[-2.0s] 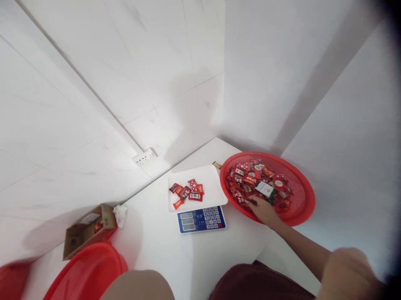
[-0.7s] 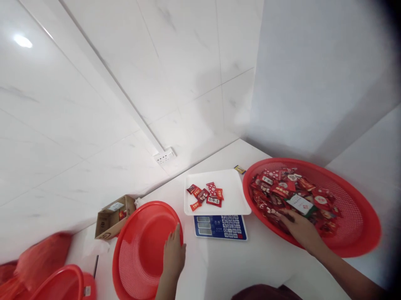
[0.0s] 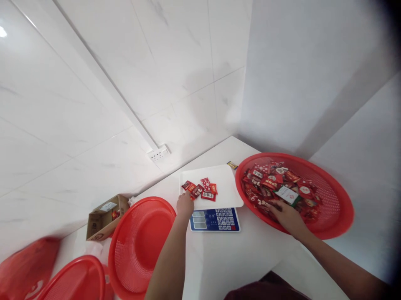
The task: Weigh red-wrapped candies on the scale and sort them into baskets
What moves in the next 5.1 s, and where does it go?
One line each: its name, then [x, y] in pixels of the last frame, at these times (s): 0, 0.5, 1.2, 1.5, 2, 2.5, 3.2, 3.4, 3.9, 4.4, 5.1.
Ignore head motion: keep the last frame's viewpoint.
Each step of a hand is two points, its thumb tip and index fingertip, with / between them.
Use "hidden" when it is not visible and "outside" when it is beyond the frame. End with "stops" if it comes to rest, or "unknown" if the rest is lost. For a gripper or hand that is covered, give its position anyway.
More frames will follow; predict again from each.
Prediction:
small orange-red candy: [190, 198] [169, 203] [145, 232] stops
dark red candy: [188, 187] [188, 187] [190, 186] [190, 185] [161, 197] [154, 231] stops
pair of red candies with white labels: [204, 194] [204, 194] [204, 194] [204, 194] [204, 194] [204, 194] [205, 191] [204, 192] [187, 187] [176, 206] [156, 240]
dotted red candy and orange-red candy pair: [209, 186] [209, 186] [209, 186] [209, 186] [209, 186] [209, 186] [209, 186] [209, 186] [209, 186] [209, 186] [208, 178]
left hand: [190, 200]/[191, 193] [170, 206]/[168, 199] [189, 189]/[189, 183] [193, 186]/[193, 183] [164, 200]/[165, 194] [185, 204]/[178, 196] [208, 194]/[204, 185] [204, 194]/[205, 188] [182, 195]/[188, 187] [180, 205]/[177, 196] [210, 184]/[213, 180]

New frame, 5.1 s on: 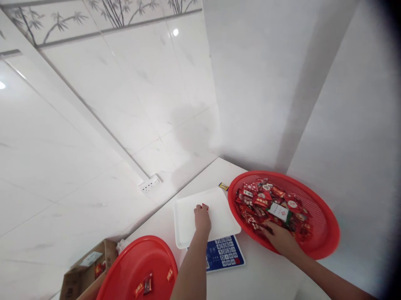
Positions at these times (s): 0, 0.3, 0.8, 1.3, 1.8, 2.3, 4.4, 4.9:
pair of red candies with white labels: [149, 298] outside stops
dotted red candy and orange-red candy pair: [202, 207] [192, 223] outside stops
small dark red candy with white print: hidden hidden hidden hidden [247, 256] [232, 273] [198, 216] [198, 216]
left hand: [205, 214]/[208, 208] [191, 222]/[192, 216] [173, 288]/[163, 275] outside/[171, 288] [249, 257]/[244, 248] [230, 266]/[228, 270] [219, 241]/[214, 238] [216, 235]/[214, 235]
right hand: [260, 226]/[259, 228] [261, 227]/[261, 228] [260, 231]/[262, 230] [260, 225]/[260, 226] [252, 255]/[251, 256] [276, 237]/[267, 227] unknown

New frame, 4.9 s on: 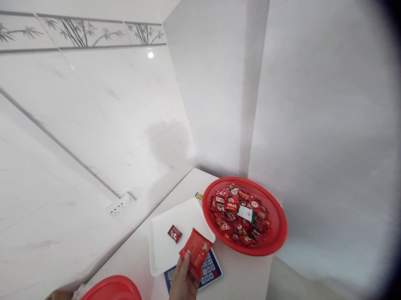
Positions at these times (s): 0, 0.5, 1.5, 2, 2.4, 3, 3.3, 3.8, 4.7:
large red and orange snack packet: [196, 252] [195, 243] [212, 267] [209, 265] [219, 291] [220, 288] [196, 279] [160, 249] [164, 247]
left hand: [191, 251]/[189, 251] [188, 251]/[186, 241] [196, 265]/[199, 270] [206, 274]/[206, 265] [204, 274]/[205, 282] [206, 280]/[203, 288] [185, 276]/[179, 285] [152, 250]/[147, 252] outside

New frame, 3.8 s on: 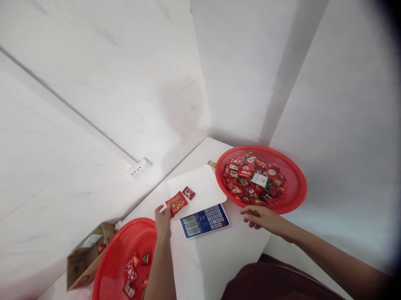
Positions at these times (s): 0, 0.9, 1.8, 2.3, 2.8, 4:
left hand: [169, 204]/[165, 205] [213, 246]/[212, 242] [218, 238]/[214, 233] unknown
right hand: [245, 216]/[241, 215] [238, 198]/[230, 187] [240, 192]/[238, 176] [239, 193]/[240, 178] [255, 185]/[250, 186] [254, 178]/[257, 172]

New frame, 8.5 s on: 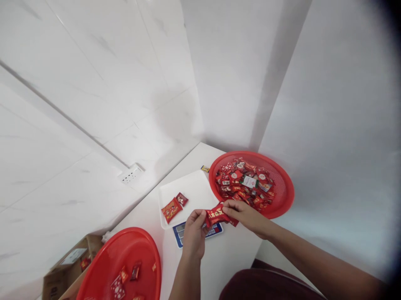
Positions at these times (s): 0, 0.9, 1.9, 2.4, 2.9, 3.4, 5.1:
red candy with pale lettering: [216, 215] [189, 208] stops
dark red packet with round white logo: [229, 214] [229, 225] [224, 259] [214, 242] [206, 235] [199, 230] [204, 237]
left hand: [205, 210]/[205, 215] [209, 228]/[210, 227] [220, 242]/[221, 253] [211, 229]/[213, 238] unknown
right hand: [220, 207]/[226, 215] [224, 227]/[217, 215] [226, 256]/[235, 259] unknown

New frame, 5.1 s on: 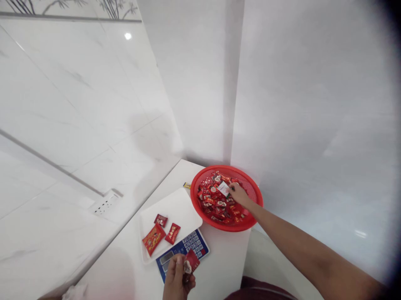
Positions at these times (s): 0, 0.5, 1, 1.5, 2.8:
dark red packet with round white logo: [189, 265] [205, 260] [203, 265] [202, 261] [178, 225]
white and green packet: [224, 189] [213, 237] [205, 231] [208, 226] [233, 212]
left hand: [182, 253]/[184, 256] [202, 231]/[206, 240] [200, 234]/[203, 234] [196, 234]/[199, 230] [199, 277]/[197, 273]
right hand: [229, 189]/[227, 189] [207, 226]/[197, 220] [202, 224]/[200, 226] [206, 215]/[209, 220] [189, 234]/[186, 226]

